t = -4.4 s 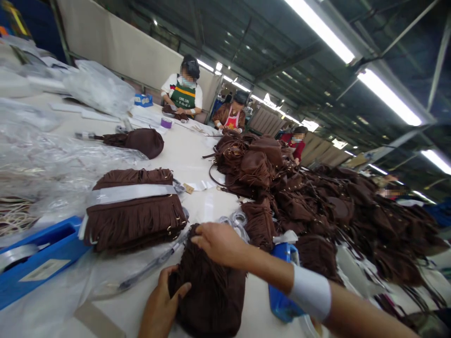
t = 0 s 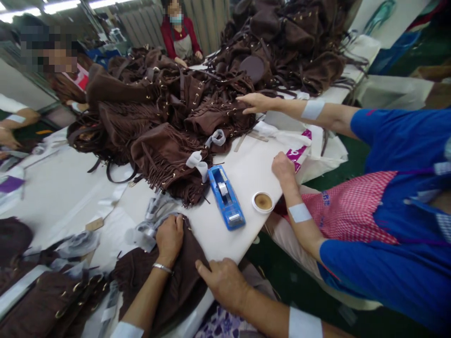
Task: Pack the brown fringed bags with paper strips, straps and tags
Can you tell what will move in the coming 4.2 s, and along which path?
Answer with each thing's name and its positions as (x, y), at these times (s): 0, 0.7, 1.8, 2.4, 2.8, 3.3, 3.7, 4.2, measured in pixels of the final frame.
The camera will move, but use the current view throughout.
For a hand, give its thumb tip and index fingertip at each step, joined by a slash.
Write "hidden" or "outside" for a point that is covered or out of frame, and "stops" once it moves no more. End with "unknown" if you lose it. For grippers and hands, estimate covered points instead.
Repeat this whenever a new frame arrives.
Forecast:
brown fringed bag: (162, 277) (162, 280) (158, 278) (170, 271) stops
left hand: (180, 217)/(179, 225) (179, 221)/(178, 226) (177, 220)/(179, 223) (166, 297)/(161, 275) (179, 285)/(172, 269) (177, 287)/(161, 272) (160, 305)/(137, 298) (164, 298)/(135, 299)
right hand: (208, 279)/(197, 263) (206, 284)/(197, 279) (190, 297)/(178, 268) (197, 277)/(183, 263) (169, 272)/(159, 251) (179, 259)/(169, 244) (168, 316)/(148, 310) (163, 290)/(145, 289)

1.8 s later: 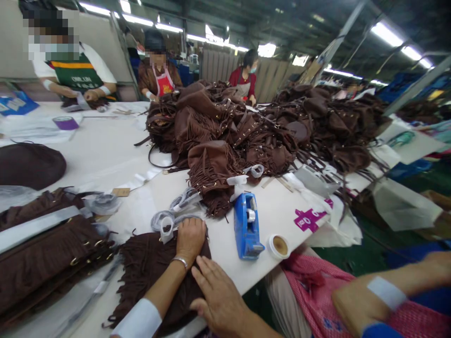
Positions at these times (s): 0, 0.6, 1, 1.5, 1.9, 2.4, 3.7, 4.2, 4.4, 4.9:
brown fringed bag: (159, 272) (171, 271) stops
long strap in translucent wrap: (96, 291) (96, 291) (96, 291) (96, 291) (96, 291) (96, 291) (96, 291) (96, 291) (96, 291) outside
coiled strap in translucent wrap: (162, 221) (162, 221) (162, 221) (162, 221) (162, 221) (162, 221) (163, 227) (163, 210) stops
left hand: (203, 224)/(200, 227) (175, 296)/(180, 270) (180, 291)/(181, 270) (181, 291)/(173, 267) (163, 302)/(152, 281) (167, 296)/(152, 282) unknown
right hand: (193, 308)/(192, 271) (198, 291)/(195, 269) (178, 271)/(182, 245) (191, 263)/(188, 243) (168, 318)/(154, 300) (168, 288)/(153, 277) (172, 223)/(155, 223) (157, 212)/(155, 212) (120, 257)/(110, 256) (57, 275)/(48, 281)

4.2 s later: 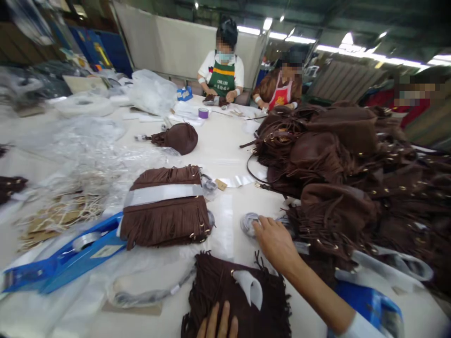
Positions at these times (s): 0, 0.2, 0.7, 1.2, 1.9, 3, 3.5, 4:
long strap in translucent wrap: (156, 296) (156, 296) (152, 292) (164, 294) (152, 287) (140, 292) (139, 282) (138, 277)
stack of fringed bags with paper strip: (167, 207) (167, 207) (167, 207) (174, 202) stops
right hand: (257, 232)/(253, 229) (223, 259)/(215, 250) (194, 247)/(186, 246) (204, 224)/(202, 226) (180, 292)/(180, 286) (161, 303)/(160, 288) (168, 286)/(160, 277) (166, 283)/(165, 282)

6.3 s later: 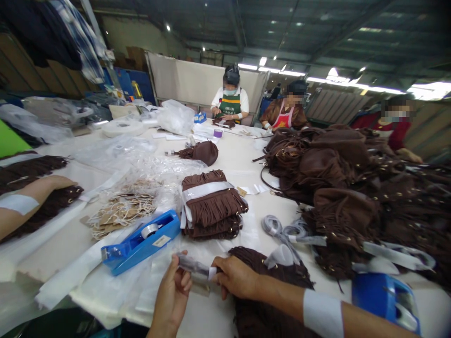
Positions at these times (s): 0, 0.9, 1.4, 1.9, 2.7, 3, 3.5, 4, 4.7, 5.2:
long strap in translucent wrap: (195, 269) (193, 275) (189, 278) (191, 277) (198, 289) (204, 302) (206, 304) (207, 305) (204, 299) (194, 292)
left hand: (180, 257)/(186, 252) (181, 269)/(184, 265) (181, 273)/(181, 270) (187, 273)/(186, 271) (193, 272)/(196, 275) (198, 284)/(202, 291) (205, 288)/(210, 291) (211, 285)/(208, 282) (210, 290)/(206, 282) (194, 279)/(195, 280)
right hand: (216, 281)/(211, 279) (206, 284)/(204, 282) (203, 286)/(200, 286) (204, 282)/(202, 285) (213, 296)/(211, 289) (216, 315)/(212, 291) (221, 312)/(210, 277) (220, 307)/(210, 289) (219, 302)/(212, 286) (215, 297)/(212, 276)

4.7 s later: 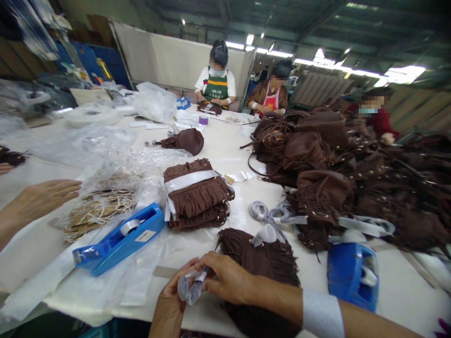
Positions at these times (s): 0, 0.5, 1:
long strap in translucent wrap: (190, 286) (181, 281) (188, 277)
left hand: (196, 277)/(193, 270) (180, 269)/(182, 269) (195, 275)/(193, 277)
right hand: (206, 287)/(198, 273) (202, 283)/(199, 264) (207, 277)/(196, 263)

